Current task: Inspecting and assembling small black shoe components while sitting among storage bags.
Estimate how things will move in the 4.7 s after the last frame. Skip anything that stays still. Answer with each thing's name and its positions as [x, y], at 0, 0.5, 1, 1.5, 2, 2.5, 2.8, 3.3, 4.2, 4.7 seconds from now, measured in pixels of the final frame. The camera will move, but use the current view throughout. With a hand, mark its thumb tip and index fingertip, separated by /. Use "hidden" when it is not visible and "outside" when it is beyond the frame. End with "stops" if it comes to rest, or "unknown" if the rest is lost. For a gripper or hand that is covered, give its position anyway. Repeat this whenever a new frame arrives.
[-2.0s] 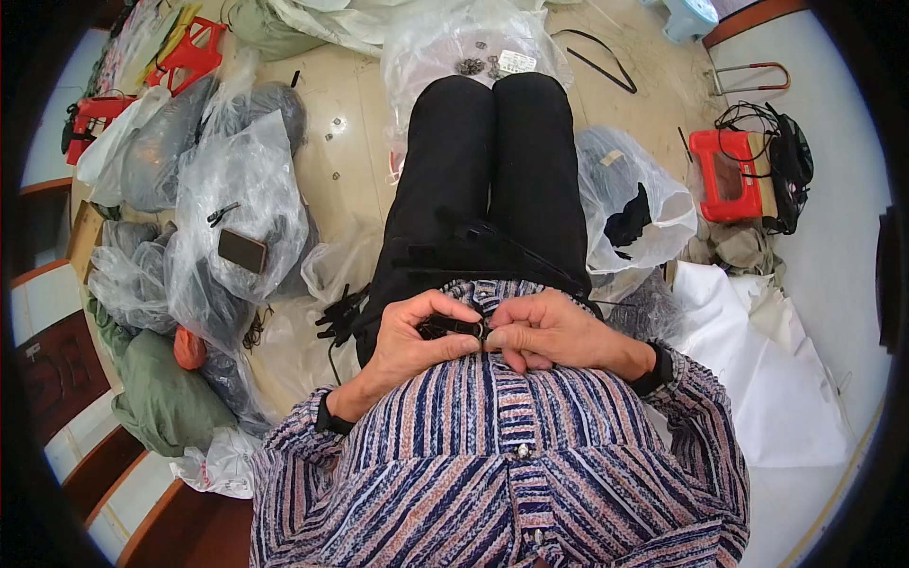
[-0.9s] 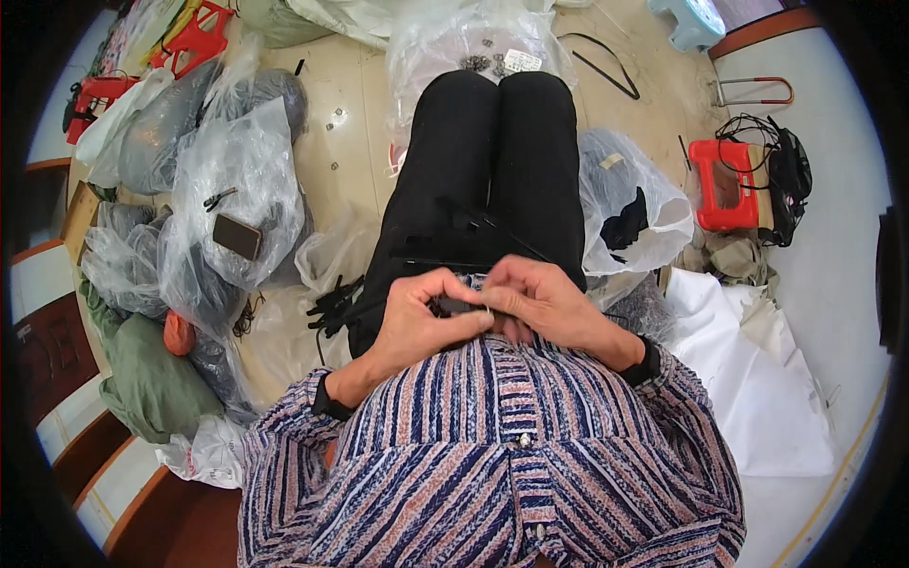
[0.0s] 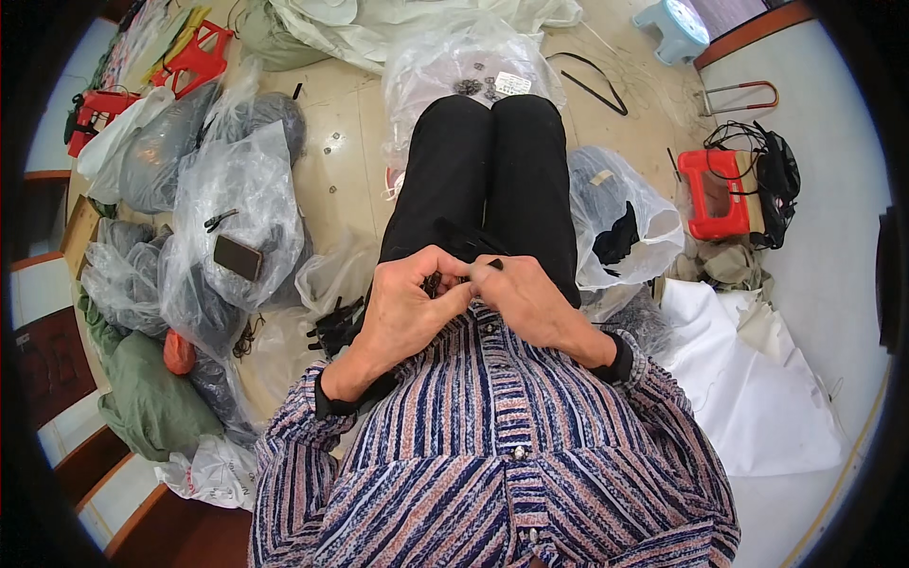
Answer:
black shoe strap: [472, 277] [480, 262] [477, 271] [475, 270] [470, 275] [464, 279] [461, 282] [463, 256] [476, 266] [472, 282]
left hand: [472, 291]/[464, 277] [471, 275]/[473, 256] [461, 270]/[466, 265] [463, 272]/[463, 269] [467, 274]/[464, 276] [465, 286]/[476, 271] [475, 287]/[479, 266] [470, 280]/[467, 259] [471, 280]/[474, 249] [473, 295]/[481, 265]
right hand: [478, 269]/[483, 292] [498, 238]/[511, 288] [490, 246]/[498, 293] [488, 247]/[497, 293] [473, 284]/[481, 287] [481, 307]/[486, 295] [474, 281]/[484, 271] [482, 251]/[464, 239] [488, 256]/[492, 248] [492, 265]/[480, 275]

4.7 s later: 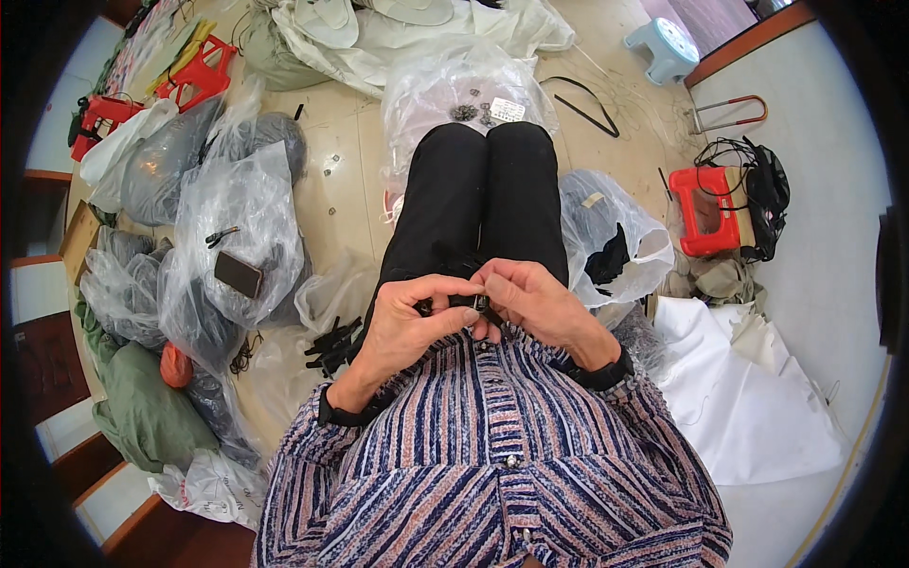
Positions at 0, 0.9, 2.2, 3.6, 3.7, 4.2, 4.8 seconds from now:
black shoe strap: [467, 301] [456, 265] [452, 269] [338, 342] hidden hidden hidden
black shoe strap: hidden hidden hidden hidden hidden [484, 259] [499, 271]
bunch of small metal buckles: [423, 307] [419, 290] hidden [318, 358] [312, 340] [372, 302] [441, 341]
left hand: [468, 314]/[475, 285] [462, 289]/[461, 271] [424, 262]/[433, 283] [307, 342]/[316, 341] [301, 326]/[309, 322] [380, 268]/[399, 265] [450, 296]/[467, 286]
right hand: [486, 285]/[474, 295] [478, 278]/[472, 291] [466, 287]/[463, 286] [496, 259]/[495, 254] [491, 265]/[487, 257] [506, 272]/[505, 263] [518, 261]/[518, 253]

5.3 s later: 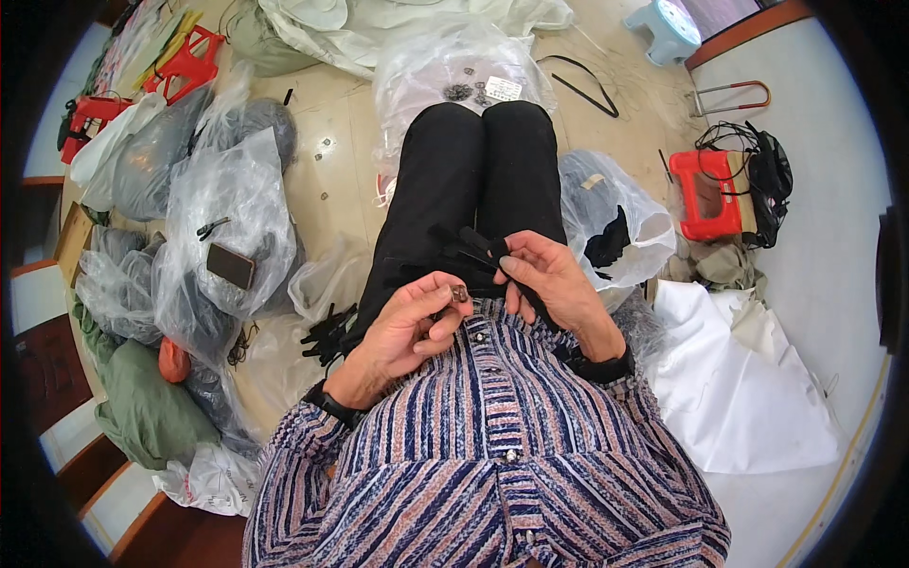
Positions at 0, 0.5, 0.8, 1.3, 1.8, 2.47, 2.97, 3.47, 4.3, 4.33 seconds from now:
black shoe strap: [504, 258] [477, 248] [488, 257] [490, 270] [489, 291] [465, 291] [452, 314] [455, 318] [459, 325] [462, 318]
bunch of small metal buckles: [430, 327] [429, 303] [428, 289] [427, 263] [426, 287] [424, 292] [423, 320] [429, 329] [436, 328] [438, 320]
small metal buckle: [460, 293] [432, 299] [425, 254] [465, 261] [479, 289] [478, 294] [474, 323] [478, 328] hidden hidden
left hand: [446, 288]/[461, 285] [423, 298]/[442, 284] [407, 253]/[428, 231] [456, 263]/[464, 245] [471, 301]/[476, 276] [466, 301]/[468, 276] [467, 330]/[468, 303] [475, 338]/[476, 310] [480, 337]/[479, 318] [480, 331]/[478, 313]
right hand: [509, 264]/[499, 251] [505, 272]/[485, 248] [507, 274]/[499, 242] [498, 288]/[496, 262] [496, 306]/[496, 284] [491, 299]/[484, 307] [488, 327]/[485, 344] [488, 331]/[484, 352] [480, 335]/[483, 356] [480, 325]/[483, 344]

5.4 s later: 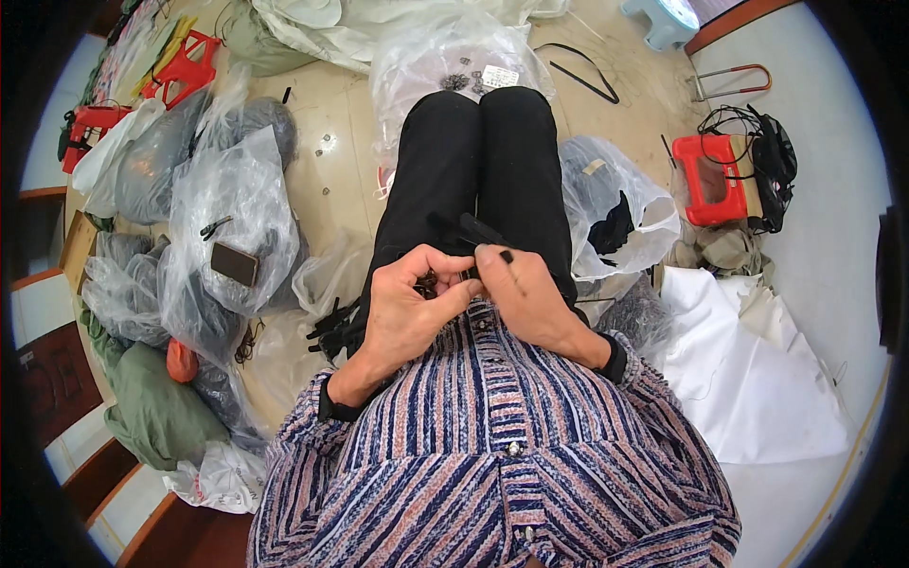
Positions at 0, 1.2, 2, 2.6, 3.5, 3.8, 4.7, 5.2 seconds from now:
black shoe strap: [477, 271] [478, 260] [481, 261] [471, 270] [455, 285] [468, 264] [474, 269] [476, 240]
bunch of small metal buckles: [426, 285] [426, 269] [427, 265] [437, 290] [422, 289] [419, 282] [428, 277] [390, 260]
left hand: [473, 285]/[468, 269] [463, 263]/[465, 262] [466, 261]/[466, 264] [472, 288]/[471, 276] [466, 279]/[473, 260] [474, 286]/[473, 252] [477, 284]/[478, 256] [432, 251]/[435, 231]
right hand: [482, 258]/[481, 280] [490, 237]/[498, 284] [493, 237]/[501, 278] [472, 295]/[480, 286] [482, 273]/[491, 268] [485, 264]/[476, 277] [486, 262]/[490, 251] [494, 250]/[487, 269]

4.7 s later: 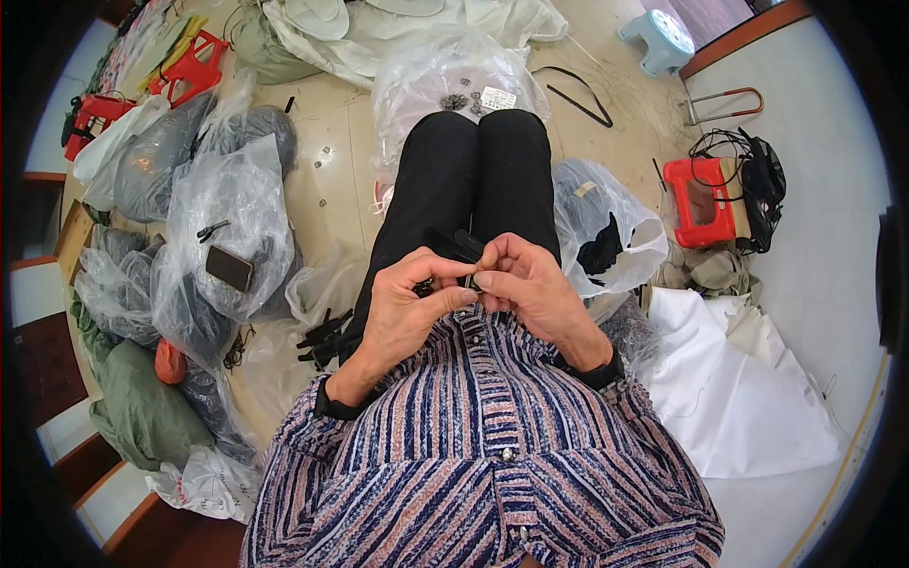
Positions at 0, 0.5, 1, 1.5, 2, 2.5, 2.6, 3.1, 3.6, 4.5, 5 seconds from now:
black shoe strap: [467, 281] [470, 254] [449, 258] [449, 255] [448, 254] [384, 271] [320, 285] [324, 345] hidden hidden hidden
black shoe strap: hidden hidden hidden hidden hidden hidden hidden hidden [468, 241] [499, 233] [478, 251]
bunch of small metal buckles: [423, 288] [387, 271] [418, 271] [420, 269] [406, 266] hidden hidden hidden [331, 284] [434, 266] [422, 253]
small metal buckle: [470, 281] [468, 279] [465, 276] [467, 270] [457, 264] [362, 269] [288, 292] hidden hidden hidden hidden
left hand: [469, 296]/[471, 269] [428, 263]/[431, 244] [454, 263]/[456, 256] [453, 256]/[453, 263] [439, 244]/[441, 263] [329, 263]/[331, 287] [274, 293]/[279, 314] [306, 357]/[309, 360] [322, 269]/[333, 252] [440, 259]/[461, 252] [443, 257]/[452, 243]
right hand: [479, 275]/[483, 265] [487, 264]/[480, 282] [471, 256]/[471, 278] [471, 260]/[469, 277] [470, 265]/[466, 276] [428, 285]/[429, 281] [433, 279]/[432, 277] [477, 252]/[474, 258] [479, 266]/[480, 253] [507, 246]/[500, 229] [498, 267]/[487, 254]

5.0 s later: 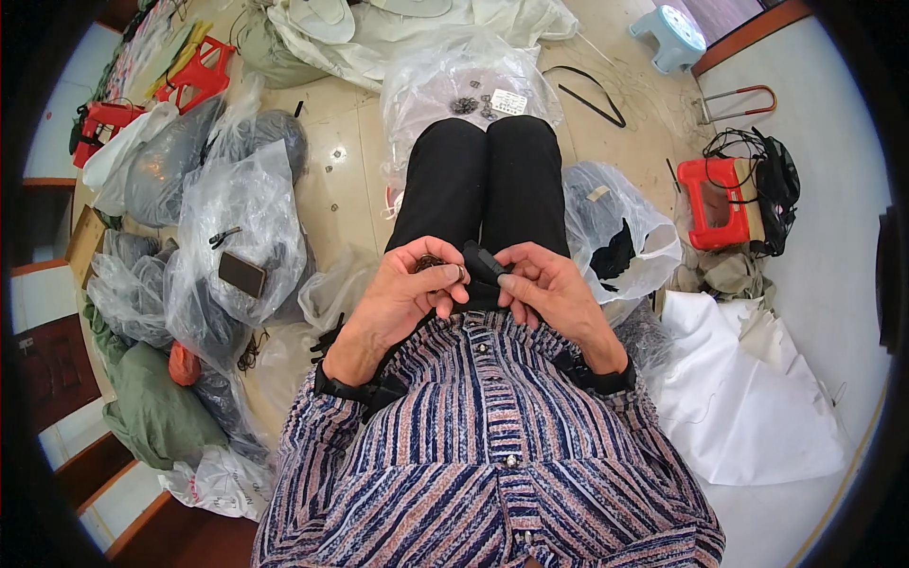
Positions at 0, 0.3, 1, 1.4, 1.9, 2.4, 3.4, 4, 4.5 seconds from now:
black shoe strap: [487, 263] [486, 281] [467, 289] [459, 291] [453, 304] [450, 330] [457, 349] [478, 314] [479, 311]
bunch of small metal buckles: [430, 266] [435, 270] [430, 294] [425, 297] [422, 312] [425, 338] [437, 354] [445, 326] [442, 324]
left hand: [452, 270]/[461, 255] [457, 275]/[467, 252] [471, 311]/[473, 284] [464, 309]/[469, 284] [469, 314]/[471, 287] [467, 350]/[469, 323] [481, 358]/[478, 344] [478, 330]/[471, 314] [476, 324]/[473, 309]
right hand: [507, 279]/[497, 265] [503, 293]/[490, 282] [490, 304]/[495, 282] [491, 310]/[492, 324] [485, 313]/[483, 327] [483, 340]/[483, 356] [481, 346]/[485, 364] [480, 301]/[488, 315] [475, 304]/[485, 327]

